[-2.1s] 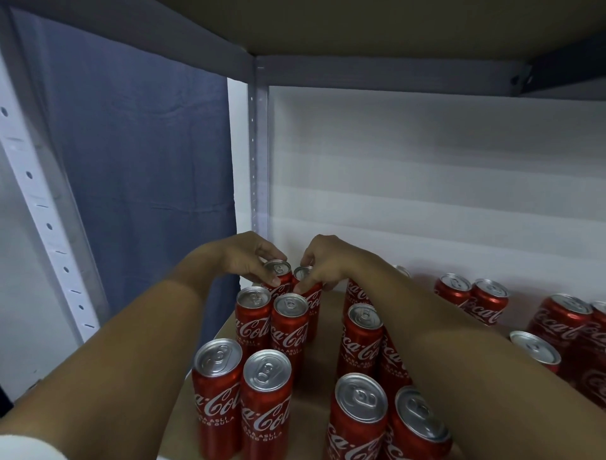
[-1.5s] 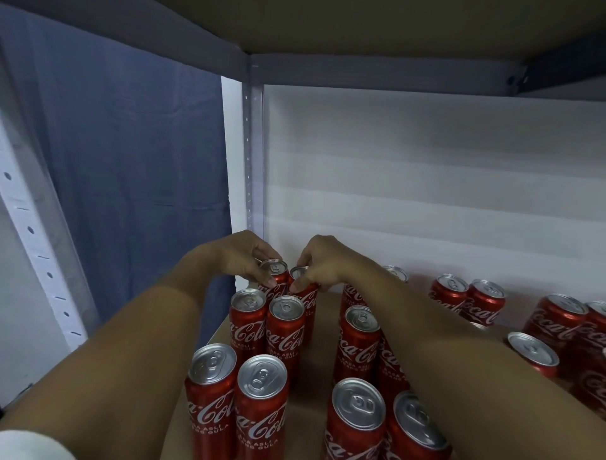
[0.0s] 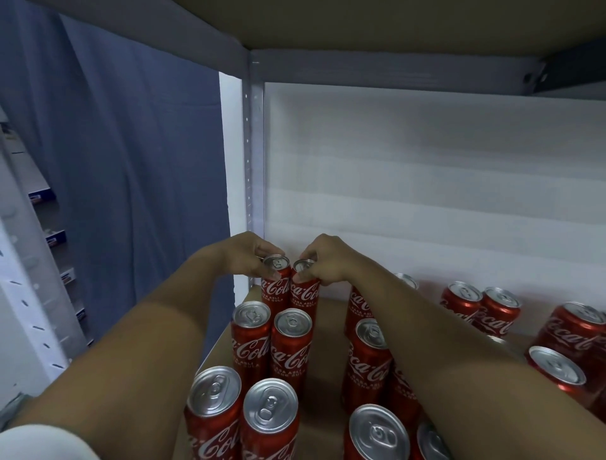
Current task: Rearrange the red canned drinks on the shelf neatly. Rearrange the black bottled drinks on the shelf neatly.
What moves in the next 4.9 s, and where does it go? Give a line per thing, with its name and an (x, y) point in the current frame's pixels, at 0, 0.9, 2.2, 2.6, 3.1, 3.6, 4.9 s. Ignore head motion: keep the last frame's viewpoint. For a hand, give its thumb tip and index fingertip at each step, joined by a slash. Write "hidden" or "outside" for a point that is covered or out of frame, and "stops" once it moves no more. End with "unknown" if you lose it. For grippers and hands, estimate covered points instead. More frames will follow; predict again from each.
red Coca-Cola can: (276, 285) (275, 287) (373, 444) hidden hidden hidden hidden
red Coca-Cola can: (305, 290) (305, 292) (408, 446) hidden hidden hidden hidden
left hand: (278, 276)/(286, 260) (280, 279)/(282, 252) outside outside outside outside outside
right hand: (296, 279)/(302, 263) (294, 280)/(306, 249) outside outside outside outside outside

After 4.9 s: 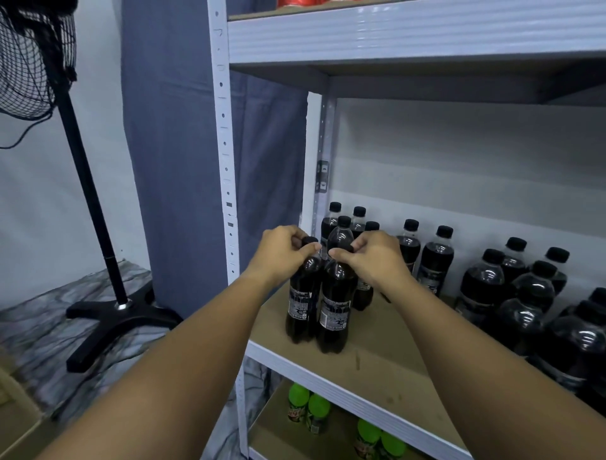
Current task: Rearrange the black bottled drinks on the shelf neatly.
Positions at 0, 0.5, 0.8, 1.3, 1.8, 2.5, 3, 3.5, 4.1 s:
black Pepsi bottle: (303, 296) (303, 294) (304, 293) (302, 293) (300, 293) (288, 296) (285, 295) (290, 292) (290, 292)
black Pepsi bottle: (336, 304) (336, 301) (336, 301) (334, 301) (332, 301) (319, 304) (316, 303) (318, 304) (334, 295)
left hand: (318, 244)/(309, 242) (321, 246)/(309, 243) (323, 247)/(306, 243) (313, 249)/(307, 243) (311, 248)/(309, 243) (298, 253)/(300, 246) (299, 252)/(299, 244) (307, 235)/(300, 212) (484, 250)/(483, 239)
right hand: (329, 251)/(352, 255) (328, 252)/(345, 255) (324, 249)/(348, 247) (327, 255)/(342, 249) (324, 262)/(337, 255) (314, 262)/(319, 257) (313, 262)/(316, 258) (319, 260)/(334, 247) (526, 274)/(538, 275)

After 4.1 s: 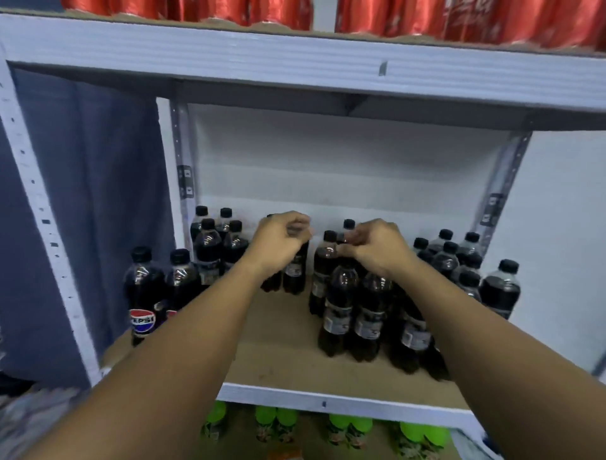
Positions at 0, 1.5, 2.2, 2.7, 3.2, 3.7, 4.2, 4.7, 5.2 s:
black Pepsi bottle: (339, 308) (343, 311) (341, 311) (312, 319) (261, 323) (250, 322) (248, 321) (254, 311) (254, 311)
black Pepsi bottle: (371, 314) (376, 315) (377, 316) (350, 326) (296, 330) (283, 328) (282, 328) (286, 331) (307, 304)
left hand: (310, 232)/(311, 223) (352, 266)/(348, 255) (356, 270)/(352, 263) (324, 275)/(327, 266) (269, 274)/(276, 265) (260, 271)/(267, 262) (258, 273)/(266, 263) (272, 250)/(272, 232) (407, 251)/(406, 240)
right hand: (336, 246)/(346, 245) (369, 268)/(378, 264) (369, 273)/(378, 272) (342, 280)/(351, 275) (288, 281)/(297, 274) (277, 278)/(287, 267) (281, 278)/(292, 263) (288, 280)/(306, 271) (444, 275)/(454, 273)

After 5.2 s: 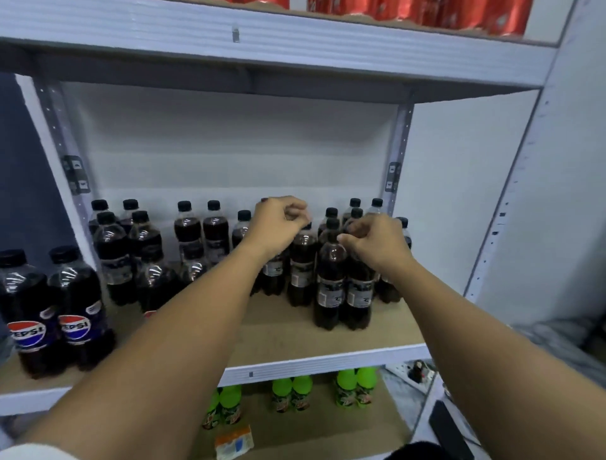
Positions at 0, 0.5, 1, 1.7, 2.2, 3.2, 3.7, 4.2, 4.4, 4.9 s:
black Pepsi bottle: (330, 284) (333, 279) (324, 279) (318, 283) (316, 285) (296, 298) (295, 299) (295, 298) (295, 299) (282, 291)
black Pepsi bottle: (360, 287) (363, 279) (354, 278) (348, 283) (347, 284) (328, 298) (328, 296) (327, 296) (326, 297) (315, 276)
left hand: (307, 218)/(306, 209) (349, 237)/(331, 235) (337, 241)/(327, 235) (324, 241)/(326, 232) (324, 245)/(322, 234) (308, 259)/(307, 251) (308, 258)/(306, 251) (308, 260)/(306, 252) (312, 254)/(300, 229) (362, 202)/(359, 194)
right hand: (339, 235)/(349, 233) (357, 240)/(374, 234) (348, 238)/(357, 240) (345, 241)/(348, 234) (341, 246)/(345, 239) (325, 253)/(323, 248) (323, 254)/(322, 249) (322, 253)/(323, 249) (323, 253)/(327, 247) (386, 225)/(393, 228)

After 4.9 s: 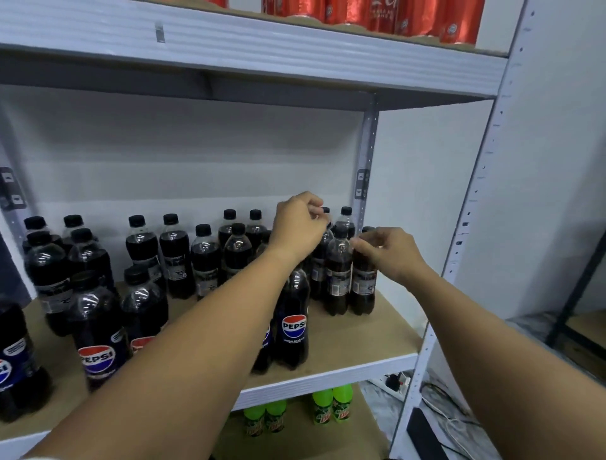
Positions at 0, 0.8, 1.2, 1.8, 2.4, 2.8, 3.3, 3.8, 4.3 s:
black Pepsi bottle: (338, 272) (347, 272) (347, 274) (347, 274) (347, 274) (349, 278) (353, 298) (355, 307) (354, 309)
black Pepsi bottle: (364, 276) (371, 258) (372, 262) (376, 266) (376, 270) (375, 272) (383, 293) (386, 303) (384, 304)
left hand: (325, 215)/(322, 205) (345, 231)/(341, 223) (351, 230)/(344, 224) (352, 231)/(349, 225) (352, 230)/(344, 225) (354, 235)/(352, 239) (359, 246)/(356, 249) (363, 253)/(361, 256) (365, 256)/(363, 257)
right hand: (351, 238)/(359, 239) (362, 231)/(368, 232) (363, 229)/(371, 232) (369, 229)/(371, 232) (368, 233)/(371, 232) (367, 237)/(370, 234) (374, 251)/(379, 247) (379, 256)/(384, 252) (379, 257)/(384, 253)

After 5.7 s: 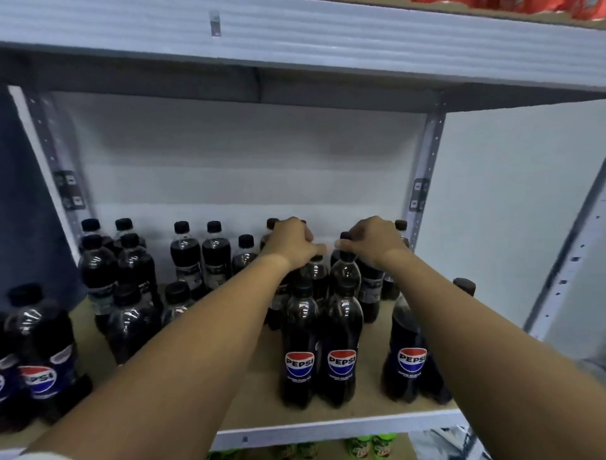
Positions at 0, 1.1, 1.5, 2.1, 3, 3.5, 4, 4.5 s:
black Pepsi bottle: (316, 280) (317, 283) (318, 284) (322, 284) (387, 300) stops
black Pepsi bottle: (346, 272) (349, 275) (349, 276) (355, 279) (421, 280) stops
left hand: (328, 248)/(312, 245) (324, 259)/(322, 246) (320, 264)/(321, 254) (329, 266)/(329, 253) (397, 264)/(396, 255) (402, 265)/(399, 254) (403, 263)/(396, 255) (333, 226)/(330, 218)
right hand: (335, 241)/(352, 249) (344, 260)/(345, 248) (346, 262)/(345, 247) (350, 265)/(349, 250) (416, 265)/(411, 252) (423, 265)/(416, 252) (421, 263)/(417, 247) (371, 220)/(379, 220)

